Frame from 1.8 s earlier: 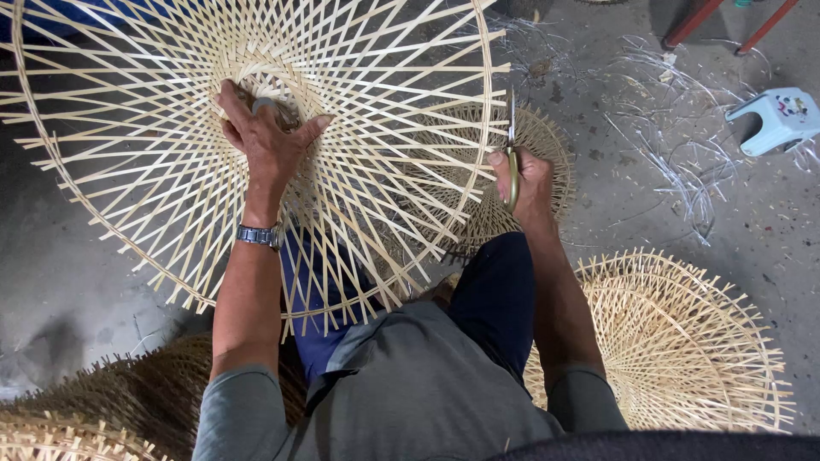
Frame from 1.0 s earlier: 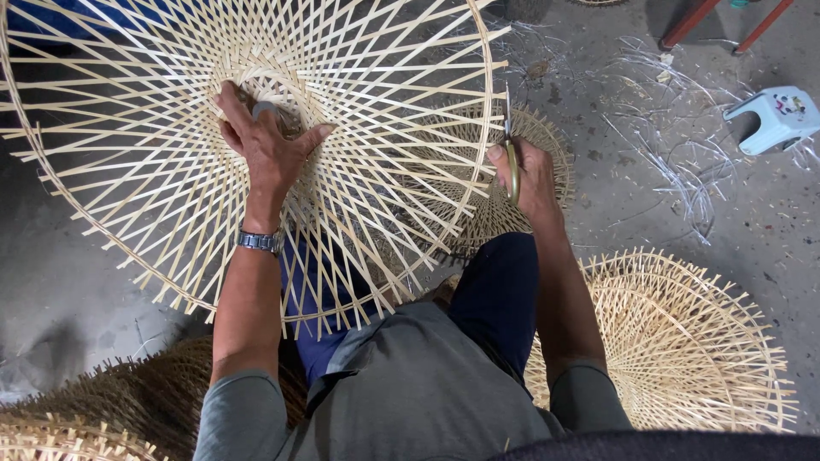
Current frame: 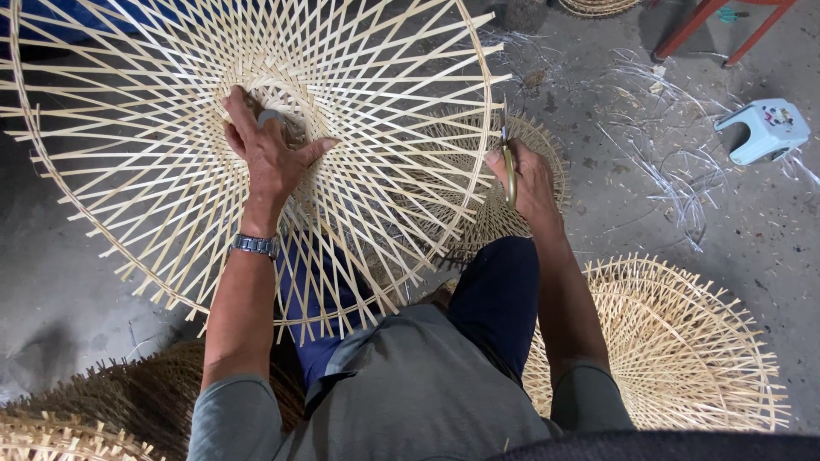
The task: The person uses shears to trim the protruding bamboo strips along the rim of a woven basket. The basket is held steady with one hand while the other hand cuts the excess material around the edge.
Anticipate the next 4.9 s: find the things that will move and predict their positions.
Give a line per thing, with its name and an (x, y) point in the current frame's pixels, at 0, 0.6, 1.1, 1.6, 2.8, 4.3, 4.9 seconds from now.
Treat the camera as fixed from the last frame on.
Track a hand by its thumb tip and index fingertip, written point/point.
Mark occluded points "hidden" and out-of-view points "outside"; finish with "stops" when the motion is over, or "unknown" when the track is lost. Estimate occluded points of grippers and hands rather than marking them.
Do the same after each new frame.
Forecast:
large round woven bamboo basket: (272, 118) (273, 122) (263, 127) (266, 126) (275, 135) (286, 149) (291, 144)
shears with brass-colored loop handles: (505, 143) (503, 143) (508, 163) (494, 154) (487, 185) (483, 187) (493, 183)
left hand: (338, 140)/(290, 135) (337, 144)/(293, 146) (327, 151)/(283, 141) (328, 156)/(285, 149) (333, 169)/(286, 155) (345, 175)/(294, 161) (348, 169)/(300, 159)
right hand: (489, 152)/(501, 163) (489, 155)/(503, 177) (494, 171)/(497, 185) (480, 161)/(491, 176) (470, 188)/(477, 205) (469, 192)/(479, 203) (477, 193)/(488, 197)

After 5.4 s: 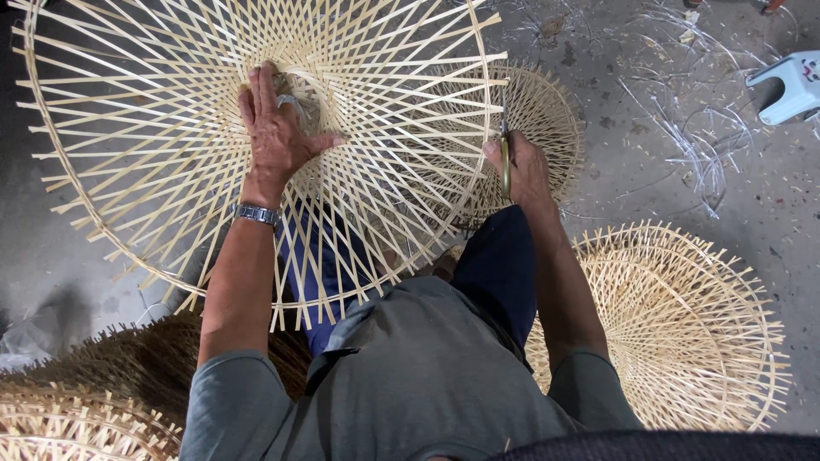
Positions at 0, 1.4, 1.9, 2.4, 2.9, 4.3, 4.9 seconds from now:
large round woven bamboo basket: (287, 102) (280, 98) (275, 96) (276, 100) (272, 90) (266, 95) (266, 99)
shears with brass-colored loop handles: (504, 136) (504, 133) (506, 129) (502, 151) (504, 139) (510, 133) (514, 148)
left hand: (352, 132)/(299, 120) (347, 133)/(289, 116) (343, 137)/(286, 115) (349, 125)/(288, 108) (341, 124)/(283, 107) (330, 140)/(273, 121) (329, 138)/(269, 118)
right hand: (487, 144)/(499, 153) (487, 141)/(501, 150) (491, 139)/(505, 160) (490, 164)/(493, 172) (488, 150)/(496, 155) (493, 139)/(501, 153) (499, 156)/(501, 162)

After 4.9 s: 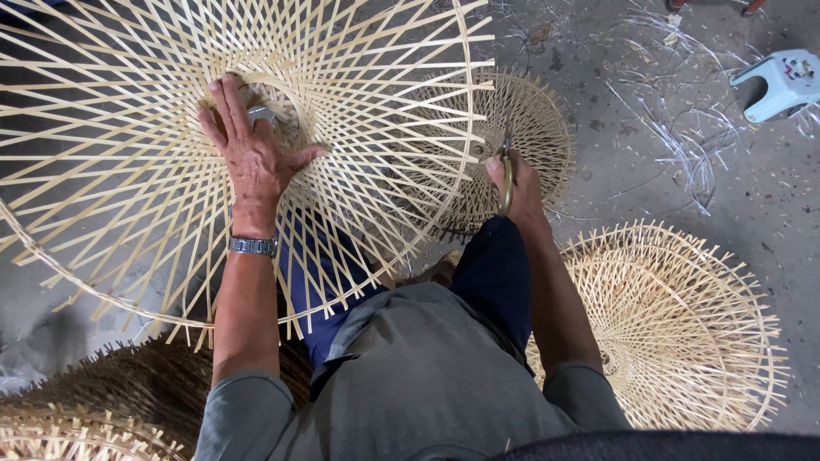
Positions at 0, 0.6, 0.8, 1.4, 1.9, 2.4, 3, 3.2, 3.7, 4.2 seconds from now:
large round woven bamboo basket: (260, 113) (259, 112) (259, 113) (256, 129) (263, 133) (265, 136) (266, 139) (270, 139) (281, 110) (265, 115)
shears with brass-colored loop handles: (506, 154) (495, 136) (494, 136) (488, 141) (494, 144) (496, 155) (501, 137) (499, 146) (516, 172) (498, 169)
left hand: (323, 149)/(263, 131) (320, 153)/(261, 133) (317, 156)/(260, 130) (317, 159)/(263, 152) (326, 164)/(271, 154) (325, 165)/(274, 160) (329, 166)/(276, 162) (337, 157)/(282, 160) (352, 136)/(292, 121) (337, 141)/(273, 126)
right hand: (491, 162)/(494, 167) (480, 144)/(489, 155) (479, 143)/(487, 154) (471, 149)/(482, 158) (478, 152)/(490, 166) (483, 167)/(488, 169) (486, 141)/(494, 160) (485, 154)/(494, 172) (500, 177)/(504, 197) (483, 173)/(483, 182)

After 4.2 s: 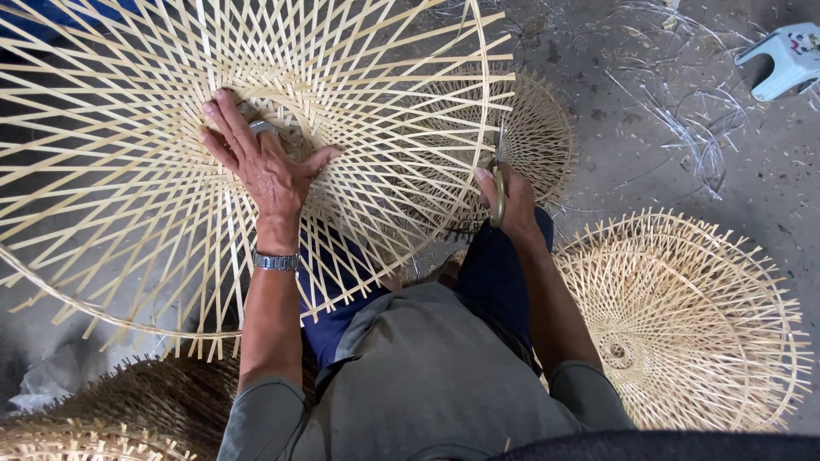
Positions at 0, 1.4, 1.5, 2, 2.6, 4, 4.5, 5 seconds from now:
large round woven bamboo basket: (263, 128) (254, 130) (254, 131) (254, 132) (250, 131) (247, 135) (254, 131) (256, 132)
shears with brass-colored loop handles: (496, 166) (491, 151) (491, 150) (492, 139) (491, 143) (493, 130) (501, 118) (506, 110)
left hand: (335, 149)/(272, 139) (325, 154)/(262, 142) (326, 153)/(262, 142) (326, 157)/(262, 145) (322, 155)/(261, 147) (318, 162)/(254, 149) (322, 162)/(256, 147) (324, 164)/(261, 148)
right hand: (481, 172)/(482, 181) (479, 162)/(479, 164) (479, 161)/(481, 160) (476, 147)/(480, 152) (477, 150)/(479, 167) (481, 138)/(482, 153) (488, 128)/(495, 134) (492, 118)/(495, 140)

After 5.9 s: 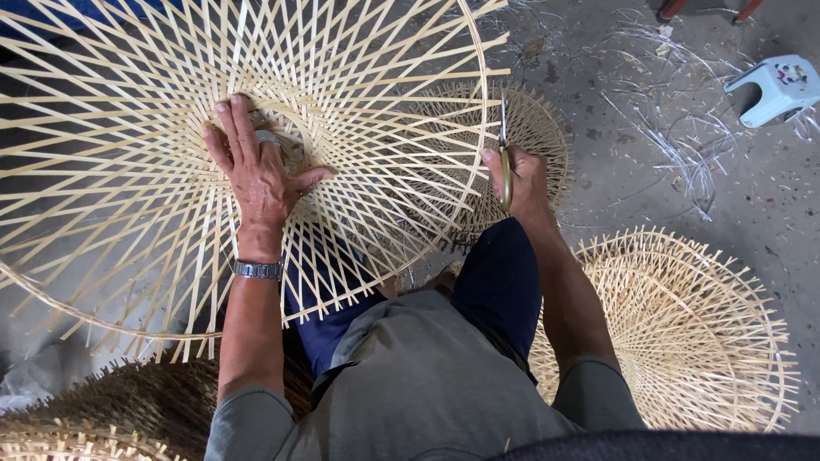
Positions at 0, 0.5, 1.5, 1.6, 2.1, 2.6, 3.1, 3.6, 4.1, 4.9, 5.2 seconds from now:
large round woven bamboo basket: (265, 136) (260, 139) (283, 141) (278, 141) (284, 140) (272, 143) (272, 144) (260, 144) (262, 144) (269, 144) (250, 147)
shears with brass-colored loop handles: (504, 146) (519, 140) (486, 142) (486, 140) (484, 147) (482, 149) (484, 150) (487, 148) stops
left hand: (328, 174)/(269, 151) (330, 174)/(271, 158) (416, 153)/(411, 97) (415, 147)/(411, 99) (407, 137)/(408, 112) (419, 135)/(414, 95) (412, 99)/(416, 92) (414, 99)/(412, 93) (408, 89)/(390, 65) (430, 75)/(441, 21) (428, 63)/outside
right hand: (488, 153)/(492, 173) (476, 150)/(481, 149) (435, 159)/(449, 145) (434, 160)/(455, 145) (435, 165)/(451, 153) (433, 168)/(444, 150) (436, 168)/(444, 149) (439, 165)/(449, 149) (438, 164)/(448, 147) (433, 165)/(443, 150) (440, 165)/(450, 150)

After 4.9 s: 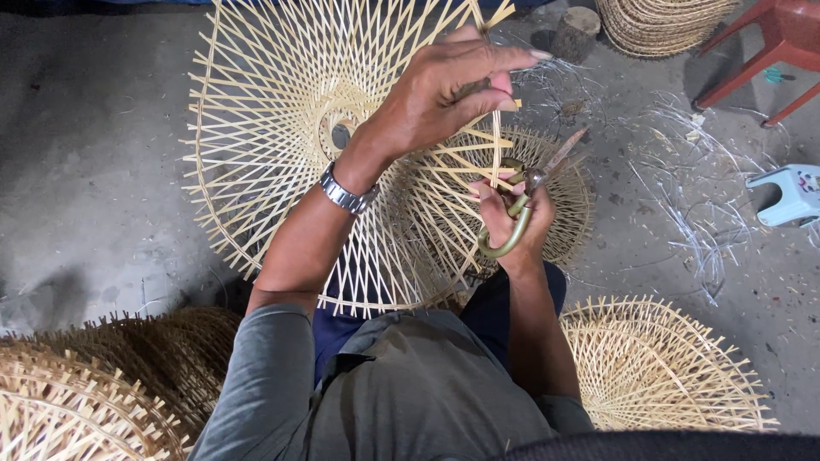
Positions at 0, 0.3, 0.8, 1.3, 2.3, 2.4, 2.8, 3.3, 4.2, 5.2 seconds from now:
large round woven bamboo basket: (341, 134) (324, 133) (306, 136) (325, 136) (314, 133) (315, 134) (333, 135) (353, 138) (357, 116) (367, 105)
shears with brass-colored loop handles: (532, 181) (536, 179) (552, 184) (543, 195) (546, 206) (545, 206) (552, 190) (562, 183) (641, 164) (563, 132)
left hand: (506, 105)/(534, 60) (510, 93)/(546, 40) (537, 83)/(561, 34) (457, 151)/(458, 124) (466, 145)/(469, 130) (468, 137)/(474, 128) (456, 156)/(477, 120) (359, 161)/(342, 132) (426, 156)/(367, 75) (438, 149)/(386, 76)
right hand: (480, 188)/(493, 176) (486, 190)/(499, 178) (498, 190)/(531, 185) (488, 197)/(505, 185) (492, 210)/(534, 192) (491, 207)/(507, 188) (499, 194)/(512, 182) (517, 192)/(525, 187) (593, 164)/(596, 159) (531, 107)/(546, 106)

